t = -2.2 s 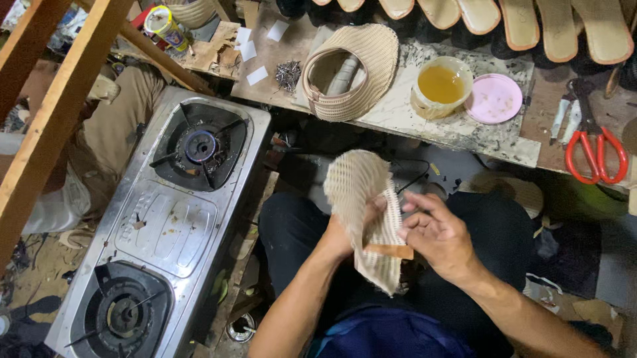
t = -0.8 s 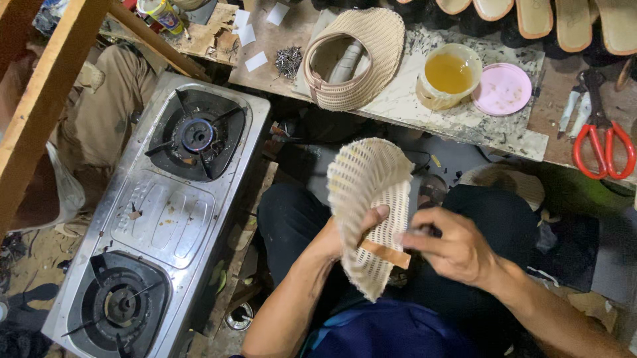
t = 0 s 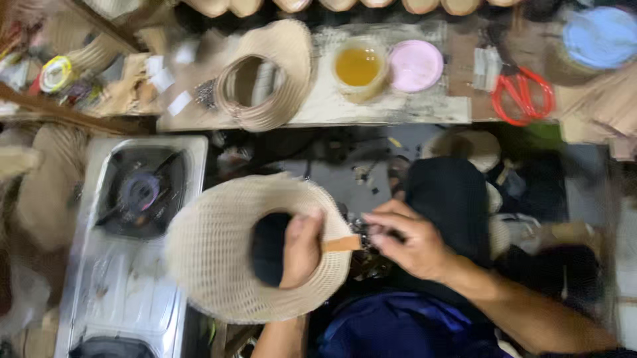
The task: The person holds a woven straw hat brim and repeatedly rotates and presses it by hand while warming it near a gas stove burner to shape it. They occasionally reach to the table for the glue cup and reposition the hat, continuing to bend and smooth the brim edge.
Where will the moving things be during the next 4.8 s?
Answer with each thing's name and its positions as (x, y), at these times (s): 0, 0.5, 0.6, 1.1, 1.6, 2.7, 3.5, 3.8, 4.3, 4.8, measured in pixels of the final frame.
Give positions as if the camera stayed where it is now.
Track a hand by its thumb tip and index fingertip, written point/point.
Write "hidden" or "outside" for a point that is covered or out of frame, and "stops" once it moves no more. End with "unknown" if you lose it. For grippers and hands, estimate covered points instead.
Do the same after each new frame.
beige woven brim piece with brown tab: (244, 247) (340, 237) (437, 226) (624, 291) (502, 185) (456, 148) (456, 148) (456, 148) hidden hidden
beige woven brim piece with brown tab: (267, 75) (267, 75) (267, 75) (267, 75) (267, 75) (267, 75) (262, 72) (263, 74) (224, 107) (291, 255)
left hand: (317, 212)/(326, 213) (348, 241)/(354, 228) (343, 243)/(347, 232) (389, 248)/(382, 214) (425, 257)/(426, 224) (402, 232)/(399, 203) (249, 121)/(237, 116) (250, 115)/(239, 116) (185, 141)/(165, 132) (339, 217)/(340, 210)
right hand: (378, 239)/(367, 218) (399, 262)/(427, 214) (453, 257)/(488, 225) (582, 294)/outside (509, 191)/(530, 184) (451, 213)/(461, 191) (465, 193)/(470, 176) (469, 185)/(471, 168) (459, 174)/(460, 152) (359, 101)/(364, 66)

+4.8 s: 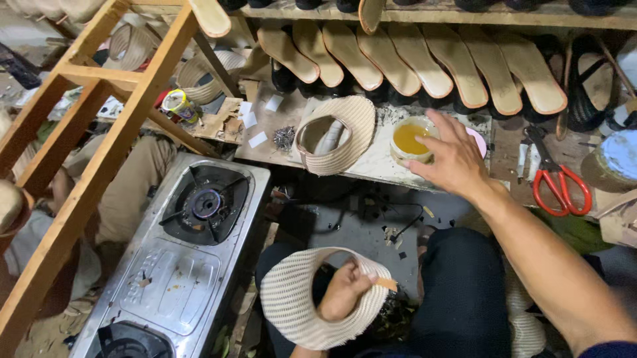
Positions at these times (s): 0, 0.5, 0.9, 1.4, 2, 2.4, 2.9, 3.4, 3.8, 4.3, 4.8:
beige woven brim piece with brown tab: (318, 296) (294, 268) (348, 289) (372, 296) (346, 289) (344, 289) (339, 277) (368, 288) (365, 271) (345, 298) (361, 296)
left hand: (372, 271)/(373, 264) (345, 252)/(355, 254) (367, 244)/(372, 227) (381, 250)/(388, 241) (357, 240)/(367, 245) (346, 245)/(349, 234) (342, 233)/(359, 233) (362, 239)/(372, 233) (348, 233)/(354, 224) (342, 239)/(349, 238) (355, 237)/(363, 232)
right hand: (411, 167)/(420, 140) (428, 180)/(431, 174) (406, 266)/(391, 249) (413, 259)/(391, 255) (412, 243)/(394, 240) (405, 163)/(411, 134) (396, 256)/(386, 236) (408, 256)/(383, 245) (402, 250)/(383, 247) (401, 166)/(408, 141) (394, 269)/(373, 255)

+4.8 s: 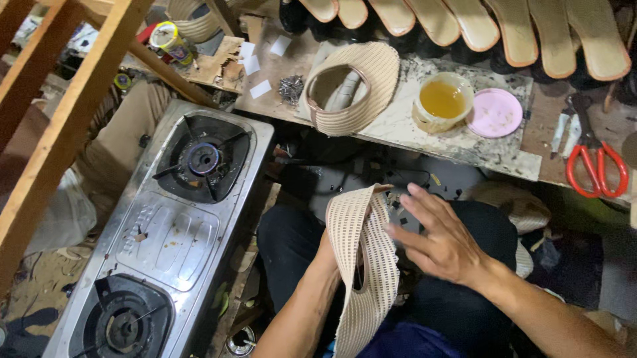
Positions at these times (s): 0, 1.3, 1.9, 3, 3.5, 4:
beige woven brim piece with brown tab: (363, 264) (369, 267) (362, 264) (354, 250) (355, 254) (347, 250)
left hand: (364, 207)/(374, 201) (372, 208)/(379, 200) (364, 205)/(373, 198) (370, 212)/(382, 207) (365, 208)/(380, 210) (370, 216)/(382, 217)
right hand: (405, 243)/(385, 228) (414, 235)/(393, 214) (424, 232)/(402, 224) (410, 226)/(387, 208) (416, 225)/(393, 216) (409, 184)/(409, 160)

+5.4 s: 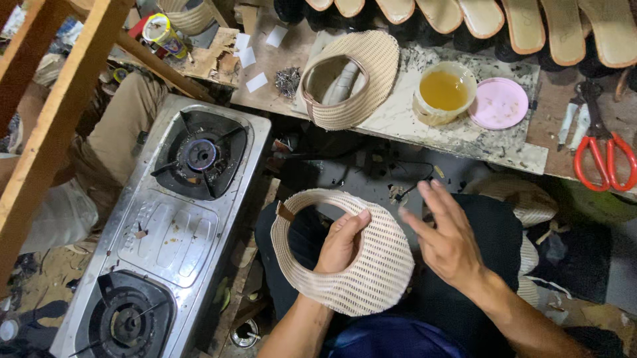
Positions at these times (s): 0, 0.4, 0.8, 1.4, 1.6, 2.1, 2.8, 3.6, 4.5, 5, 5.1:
beige woven brim piece with brown tab: (348, 254) (351, 256) (346, 259) (337, 259) (340, 257) (343, 259) (344, 279) (343, 260) (357, 273) (350, 266) (354, 267)
left hand: (364, 213)/(378, 215) (374, 222)/(389, 223) (373, 226)/(384, 217) (362, 226)/(376, 223) (367, 226)/(380, 222) (370, 226)/(385, 220) (372, 227)/(380, 222) (352, 216)/(361, 206) (376, 246)/(392, 221) (373, 234)/(387, 209) (373, 233)/(386, 208)
right hand: (419, 228)/(401, 212) (423, 225)/(396, 214) (400, 240)/(398, 192) (429, 142)/(436, 133) (408, 223)/(385, 210) (420, 225)/(404, 213) (406, 241)/(409, 200) (425, 121)/(440, 86) (417, 227)/(394, 219) (426, 230)/(412, 227) (430, 229)/(415, 217)

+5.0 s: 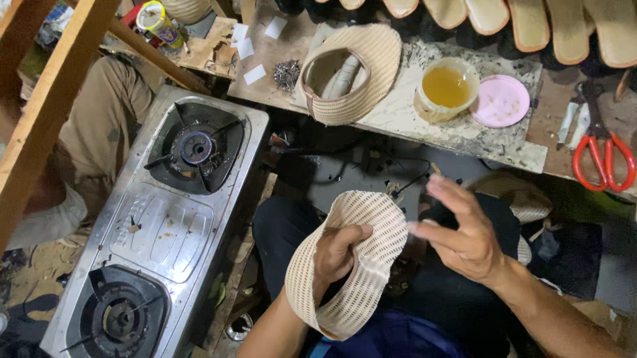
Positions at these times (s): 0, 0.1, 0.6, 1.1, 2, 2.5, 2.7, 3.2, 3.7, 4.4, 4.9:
beige woven brim piece with brown tab: (346, 264) (350, 264) (339, 261) (340, 245) (356, 245) (355, 244) (351, 243) (366, 256) (352, 244) (348, 240) (363, 247)
left hand: (370, 231)/(384, 206) (370, 230)/(383, 205) (350, 217)/(368, 204) (345, 210)/(357, 206) (364, 212)/(370, 201) (363, 212)/(369, 208) (359, 214)/(365, 210) (384, 230)/(389, 218) (362, 215)/(368, 204) (364, 215)/(375, 220) (387, 223)/(396, 216)
right hand: (423, 228)/(409, 225) (427, 226)/(413, 215) (431, 204)/(413, 188) (436, 112)/(449, 106) (389, 231)/(386, 185) (429, 120)/(443, 91) (432, 137)/(443, 135) (411, 221)/(398, 201) (407, 230)/(394, 218) (438, 111)/(448, 89) (414, 232)/(400, 215)

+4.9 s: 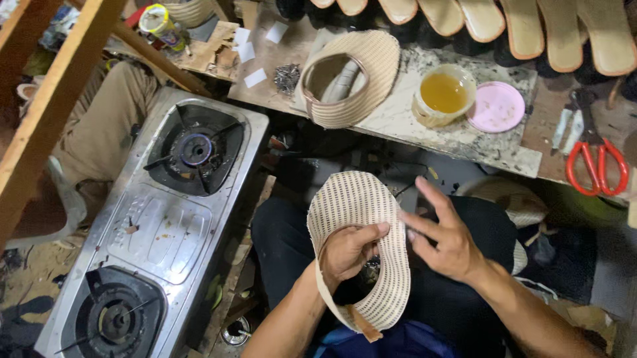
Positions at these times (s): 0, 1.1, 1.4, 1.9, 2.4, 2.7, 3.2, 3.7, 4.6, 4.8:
beige woven brim piece with brown tab: (359, 251) (346, 242) (334, 230) (344, 228) (338, 222) (337, 250) (314, 232) (340, 226) (332, 263) (320, 258)
left hand: (384, 227)/(393, 220) (368, 217)/(372, 217) (362, 210)/(371, 215) (379, 217)/(389, 221) (369, 205)/(374, 209) (365, 217)/(367, 214) (346, 216)/(350, 225) (369, 215)/(379, 214) (368, 217)/(373, 216) (363, 219)/(368, 211)
right hand: (410, 236)/(397, 218) (429, 134)/(439, 104) (417, 170)/(419, 156) (417, 233)/(391, 222) (397, 237)/(393, 207) (393, 232)/(397, 180) (434, 116)/(443, 91) (400, 248)/(377, 228) (388, 230)/(399, 176) (399, 185)/(404, 154)

